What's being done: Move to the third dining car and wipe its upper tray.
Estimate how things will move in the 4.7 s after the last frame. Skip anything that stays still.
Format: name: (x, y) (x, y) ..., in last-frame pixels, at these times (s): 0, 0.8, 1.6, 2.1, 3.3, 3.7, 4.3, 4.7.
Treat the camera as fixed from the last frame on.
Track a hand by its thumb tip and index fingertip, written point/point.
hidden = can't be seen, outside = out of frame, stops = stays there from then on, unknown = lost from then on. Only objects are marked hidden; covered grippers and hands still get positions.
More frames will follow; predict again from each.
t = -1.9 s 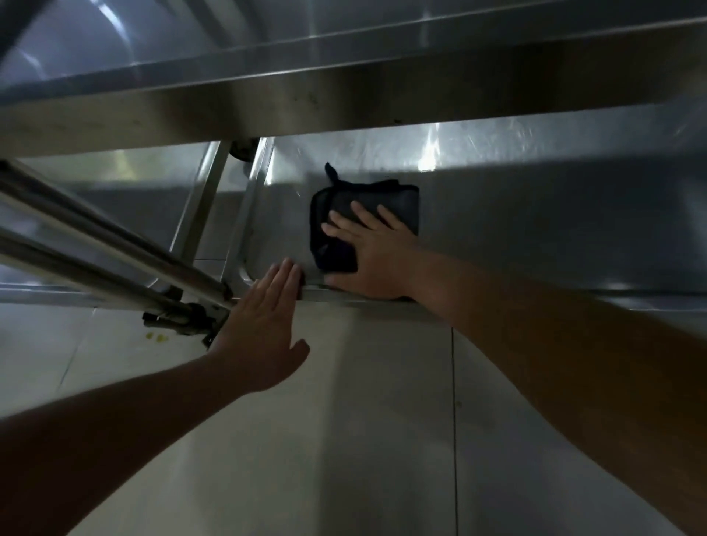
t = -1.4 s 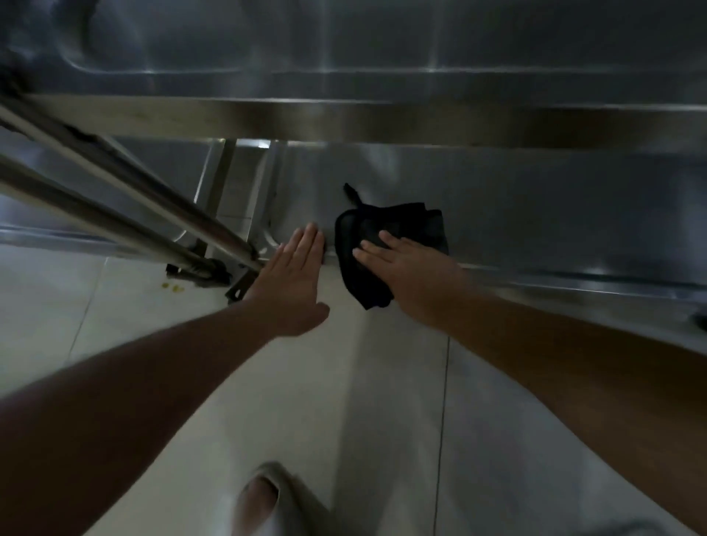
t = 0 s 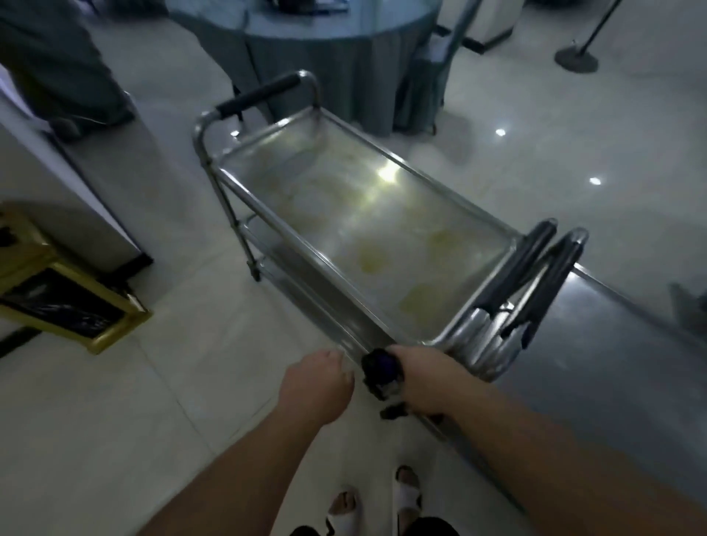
black folded rag: (383, 376) (251, 253) (191, 139) (243, 112) (253, 151) (305, 111) (270, 156) (301, 151)
left hand: (349, 367)/(339, 354) (199, 248)/(188, 239) (148, 134)/(151, 134) (200, 90)/(206, 95) (264, 86)/(275, 77) (264, 84)/(276, 76) (265, 90)/(276, 80) (267, 93)/(278, 80)
right hand: (400, 386)/(382, 363) (248, 230)/(234, 232) (197, 127)/(190, 127) (246, 102)/(247, 102) (227, 143)/(247, 143) (286, 110)/(303, 105) (248, 156)/(268, 150) (281, 152)/(299, 147)

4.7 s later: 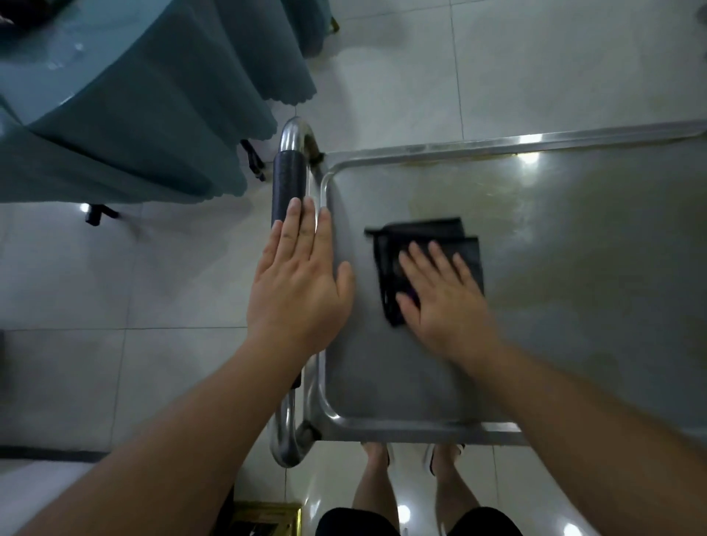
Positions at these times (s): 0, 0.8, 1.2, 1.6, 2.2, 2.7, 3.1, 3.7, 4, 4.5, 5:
black folded rag: (426, 265) (473, 354) (496, 199) (503, 215) (572, 237) (572, 213) (655, 360) (340, 363) (499, 326) (450, 297) (416, 271)
left hand: (345, 256)/(316, 203) (341, 254)/(320, 209) (346, 251)/(325, 209) (341, 249)/(320, 209) (346, 248)/(323, 211) (342, 250)/(317, 212) (346, 245)/(321, 208) (341, 243)/(323, 204) (342, 247)/(327, 207) (340, 242)/(328, 203) (333, 244)/(323, 208)
right hand: (402, 298)/(407, 259) (453, 393)/(454, 343) (469, 220)/(475, 186) (473, 239)/(480, 204) (544, 264)/(547, 228) (546, 244)/(546, 204) (622, 392)/(633, 342) (316, 403)/(319, 354) (479, 367)/(483, 316) (406, 323)/(439, 284) (395, 313)/(398, 265)

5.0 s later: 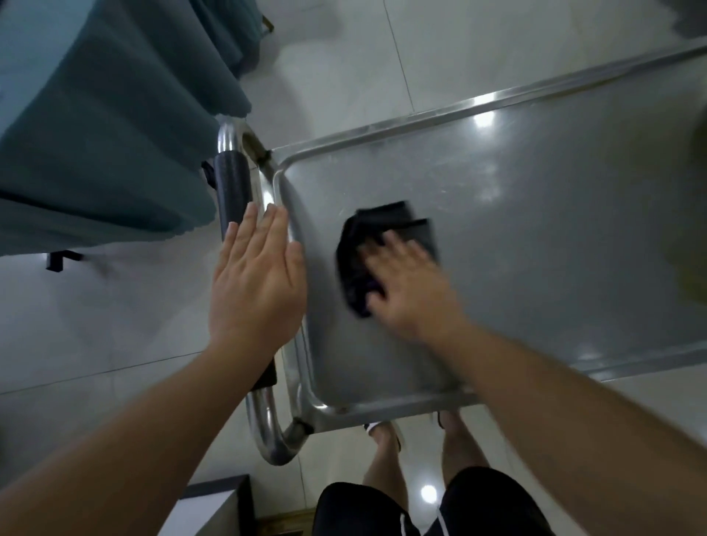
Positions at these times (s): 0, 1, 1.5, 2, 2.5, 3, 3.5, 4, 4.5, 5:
black folded rag: (384, 252) (316, 230) (582, 114) (300, 170) (559, 88) (340, 148) (321, 306) (408, 340) (534, 308) (656, 286)
left hand: (288, 239)/(275, 205) (285, 241)/(254, 203) (296, 237)/(267, 201) (289, 238)/(261, 203) (293, 236)/(266, 201) (295, 228)/(267, 191) (291, 229)/(259, 195) (294, 240)/(271, 202) (346, 286)/(351, 239) (504, 263)/(480, 228)
right hand: (371, 297)/(367, 249) (308, 269)/(298, 229) (540, 132)/(572, 107) (277, 206)/(277, 168) (527, 104)/(556, 69) (314, 180)/(317, 138) (293, 361)/(284, 319) (405, 389)/(388, 338) (512, 351)/(511, 300) (630, 329)/(632, 275)

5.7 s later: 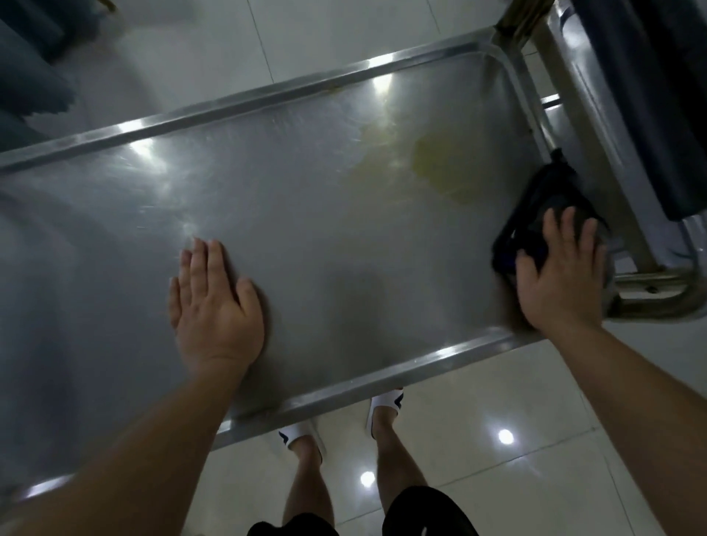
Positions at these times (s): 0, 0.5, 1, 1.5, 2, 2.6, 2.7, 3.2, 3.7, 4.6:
black folded rag: (550, 230) (289, 242) (474, 151) (304, 132) (368, 90) (449, 71) (444, 70) (239, 125) (475, 72) (520, 269)
right hand: (523, 255)/(553, 217) (305, 296)/(276, 248) (424, 170)/(464, 144) (316, 183)/(289, 137) (327, 113)/(355, 69) (404, 85)/(442, 51) (398, 82)/(441, 57) (238, 168)/(217, 121) (455, 95)/(466, 54) (491, 310)/(504, 259)

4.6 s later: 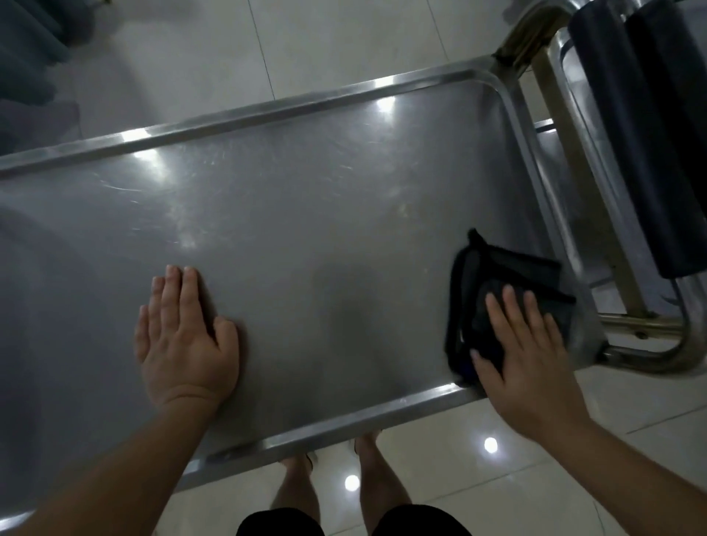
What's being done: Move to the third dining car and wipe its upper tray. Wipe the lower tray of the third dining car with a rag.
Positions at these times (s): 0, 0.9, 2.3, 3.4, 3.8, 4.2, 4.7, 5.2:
black folded rag: (508, 312) (428, 265) (347, 371) (279, 396) (266, 452) outside outside (176, 515)
left hand: (216, 318)/(181, 272) (215, 319)/(178, 272) (220, 321)/(181, 273) (208, 320)/(183, 271) (189, 391)/(187, 343) outside/(127, 503) outside outside/(106, 531)
right hand: (476, 352)/(492, 299) (407, 318)/(415, 260) (322, 431)/(315, 362) (235, 477)/(250, 383) (266, 495)/(224, 449) outside/(230, 526) outside (173, 526)/(169, 488)

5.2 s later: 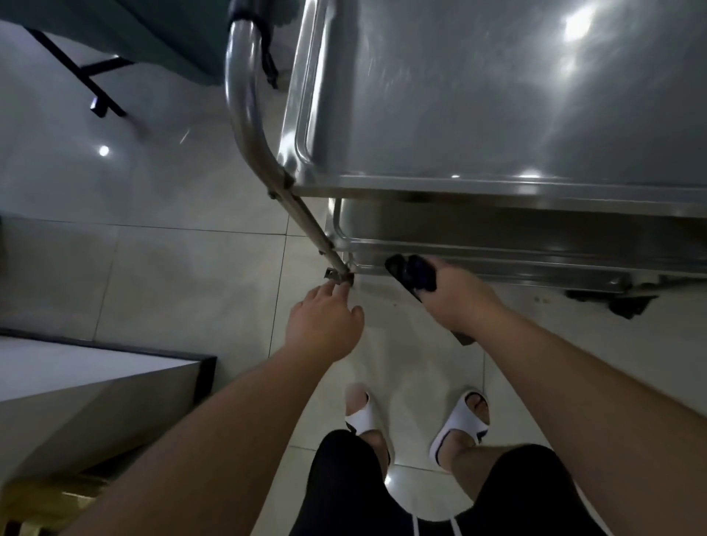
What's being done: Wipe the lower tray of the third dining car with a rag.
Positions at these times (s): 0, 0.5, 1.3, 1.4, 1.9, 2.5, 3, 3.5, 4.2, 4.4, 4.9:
black folded rag: (418, 282) (396, 206) (403, 211) (401, 190) (356, 211) (352, 176) (360, 225) (420, 230) (530, 237) (565, 239) (646, 250)
left hand: (357, 304)/(346, 278) (337, 269)/(324, 258) (323, 226)/(321, 237) (325, 227)/(319, 237) (324, 227)/(319, 236) (325, 225)/(321, 236) (320, 225)/(320, 234) (361, 275)/(347, 267) (478, 260)/(476, 233) (515, 272)/(516, 235) (572, 279)/(581, 238)
right hand: (418, 285)/(415, 259) (395, 202)/(404, 198) (382, 223)/(385, 195) (375, 196)/(382, 171) (342, 229)/(334, 201) (324, 188)/(326, 162) (344, 254)/(341, 222) (409, 262)/(402, 230) (515, 266)/(516, 234) (547, 269)/(553, 236) (627, 269)/(633, 238)

